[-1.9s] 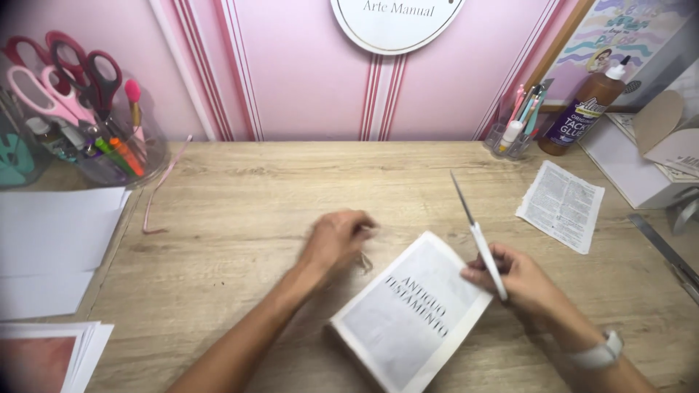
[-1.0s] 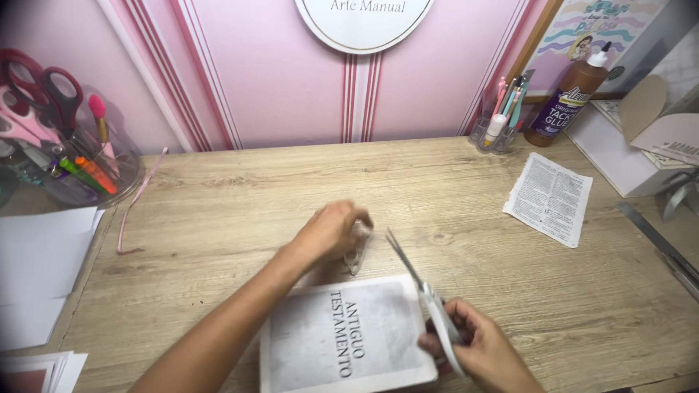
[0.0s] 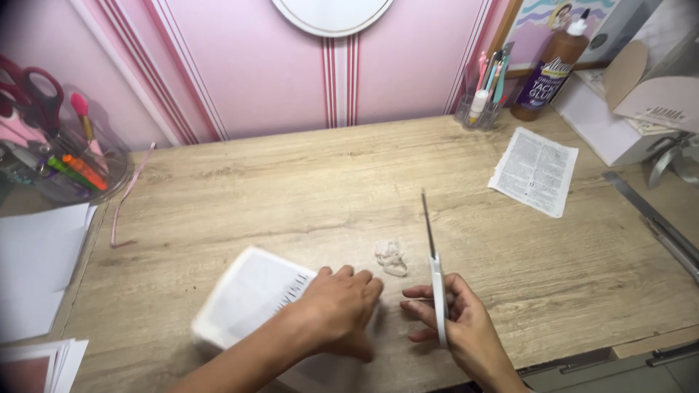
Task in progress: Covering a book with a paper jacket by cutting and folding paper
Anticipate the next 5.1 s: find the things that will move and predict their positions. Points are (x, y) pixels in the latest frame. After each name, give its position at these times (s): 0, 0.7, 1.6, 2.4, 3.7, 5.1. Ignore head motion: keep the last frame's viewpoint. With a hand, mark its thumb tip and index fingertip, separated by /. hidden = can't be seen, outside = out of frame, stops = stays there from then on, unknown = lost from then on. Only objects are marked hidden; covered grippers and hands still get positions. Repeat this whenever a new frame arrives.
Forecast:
thick coverless Bible: (278, 311) (260, 312) hidden (281, 272) (290, 304) (273, 284)
white and grey scissors: (436, 265) (457, 283) (353, 305) (354, 232) (446, 244) (409, 232)
left hand: (372, 353)/(374, 300) (347, 380)/(324, 295) unknown
right hand: (413, 306)/(426, 297) (444, 328)/(449, 316) (355, 360)/(354, 339) (311, 302)/(323, 223) (453, 316)/(511, 286) (412, 298)/(473, 282)

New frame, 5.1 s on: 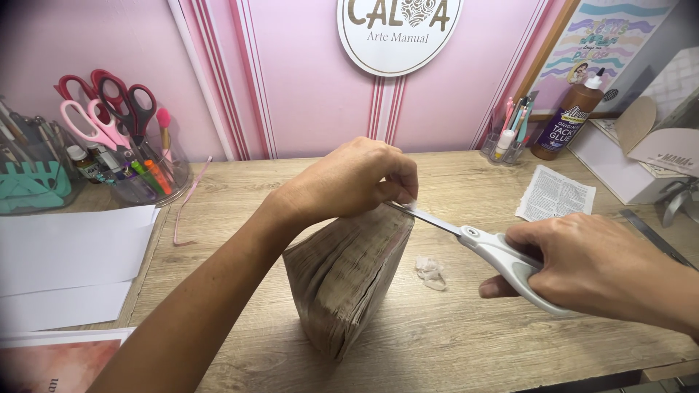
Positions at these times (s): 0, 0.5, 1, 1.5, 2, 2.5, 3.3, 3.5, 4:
thick coverless Bible: (345, 278) (343, 273) (351, 242) (356, 247) (354, 237) (349, 258) (323, 279) (328, 280) (321, 268)
white and grey scissors: (474, 236) (465, 231) (485, 220) (491, 243) (498, 248) stops
crumpled beige binding scrap: (430, 273) (430, 273) (430, 273) (430, 273) (430, 273) (430, 273) (430, 273) (430, 273) (381, 275)
left hand: (393, 191)/(407, 200) (400, 186)/(408, 191) (398, 289)/(408, 304) (404, 278)/(402, 281) (391, 271)/(392, 278) (371, 297)/(382, 296) (324, 232)/(322, 231) (322, 228)/(320, 227) (378, 265)/(375, 267)
right hand: (477, 293)/(531, 281) (473, 285)/(512, 280) (495, 264)/(509, 256) (488, 247)/(474, 217) (412, 225)/(419, 204) (388, 282)/(361, 231) (364, 284)/(364, 249) (414, 281)/(409, 252) (382, 276)/(385, 280)

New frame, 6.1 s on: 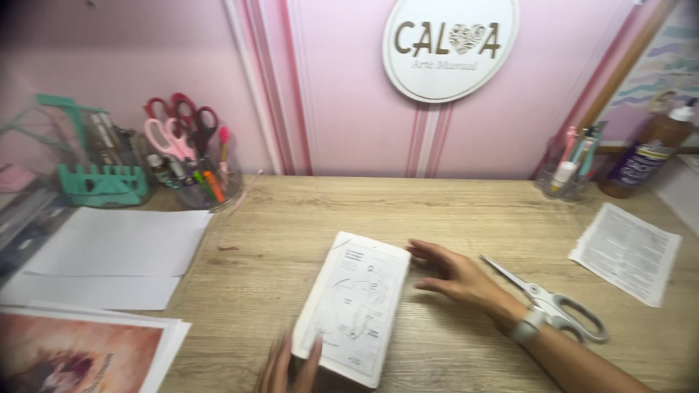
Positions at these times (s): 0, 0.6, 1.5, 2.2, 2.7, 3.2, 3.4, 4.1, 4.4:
thick coverless Bible: (353, 306) (363, 316) (343, 301) (361, 309) (368, 312) (370, 316) (370, 314) (356, 265) (392, 279)
left hand: (300, 360)/(320, 340) (371, 257)/(375, 246) (394, 314)/(399, 292) (397, 329)/(343, 259) (363, 286)/(350, 255) outside/(356, 309) outside/(353, 308) (357, 298)/(338, 250) (365, 272)/(350, 244)
right hand: (419, 288)/(412, 242) (417, 309)/(414, 259) (375, 270)/(354, 255) (364, 281)/(345, 265) (377, 254)/(372, 230) (411, 254)/(416, 278) (417, 246)/(417, 256) (420, 259)/(428, 229) (435, 262)/(390, 239)

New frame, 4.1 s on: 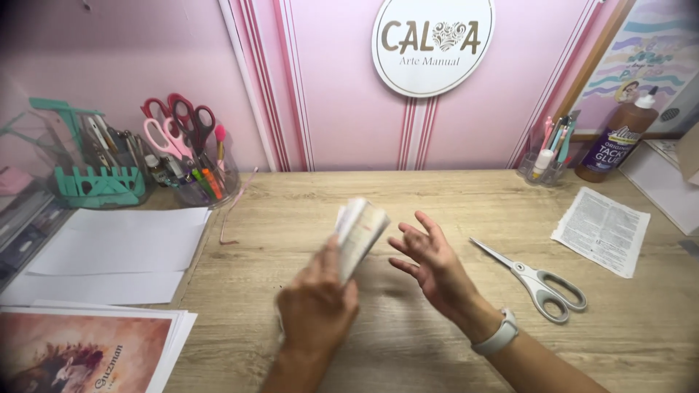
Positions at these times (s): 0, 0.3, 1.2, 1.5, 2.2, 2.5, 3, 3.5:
thick coverless Bible: (349, 249) (383, 258) (394, 288) (391, 281) stops
left hand: (351, 279)/(332, 235) (358, 252)/(344, 229) (399, 296)/(382, 253) (425, 340)/(425, 329) (430, 323)/(417, 308) (422, 323)/(414, 323) (434, 342)/(434, 330) (436, 346)/(435, 329)
right hand: (408, 238)/(416, 214) (422, 237)/(381, 223) (418, 259)/(419, 256) (465, 303)/(457, 289) (442, 327)/(437, 306) (447, 343)/(444, 332) (446, 344)/(443, 330) (450, 337)/(445, 334)

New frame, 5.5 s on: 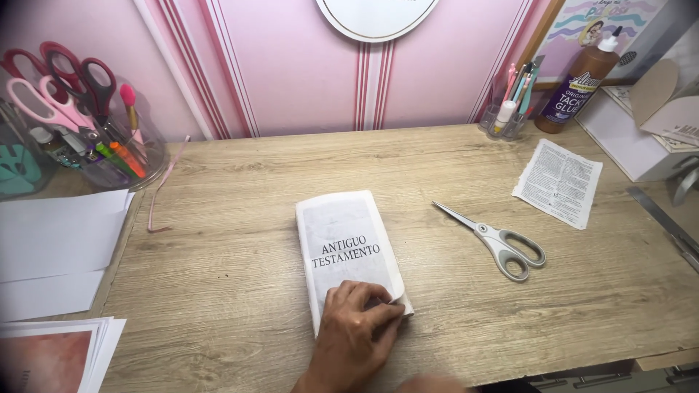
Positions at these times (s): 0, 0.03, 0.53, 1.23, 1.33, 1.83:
left hand: (402, 316)/(403, 308) (403, 316)/(403, 310) (397, 332)/(412, 306) (345, 291)/(321, 251) (347, 292)/(326, 250) (334, 236)/(317, 228)

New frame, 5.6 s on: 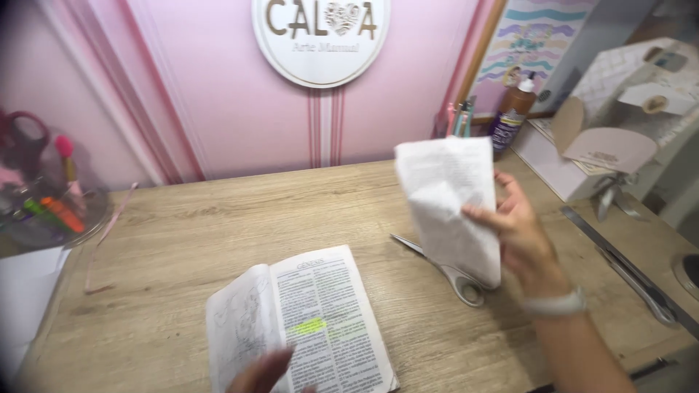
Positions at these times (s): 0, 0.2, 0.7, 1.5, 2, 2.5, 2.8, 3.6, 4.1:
thick coverless Bible: (297, 327) (297, 327) (297, 327) (297, 327) (286, 338) (283, 344) (281, 343) (281, 349) (282, 342)
loose printed page: (452, 207) (398, 257) (354, 304) (363, 298) (385, 275) (409, 259) (421, 249) (421, 251) (428, 250)
left hand: (324, 376)/(273, 341) (338, 321)/(296, 265) (320, 304)/(320, 285) (328, 333)/(325, 300) outside/(376, 382) (378, 392)/(383, 386) outside/(355, 384) (321, 279)/(315, 256) (280, 277)/(282, 272)
right hand: (466, 209)/(485, 171) (415, 248)/(419, 204) (377, 268)/(370, 256) (381, 265)/(376, 262) (403, 245)/(398, 240) (425, 235)/(419, 228) (438, 230)/(432, 219) stops

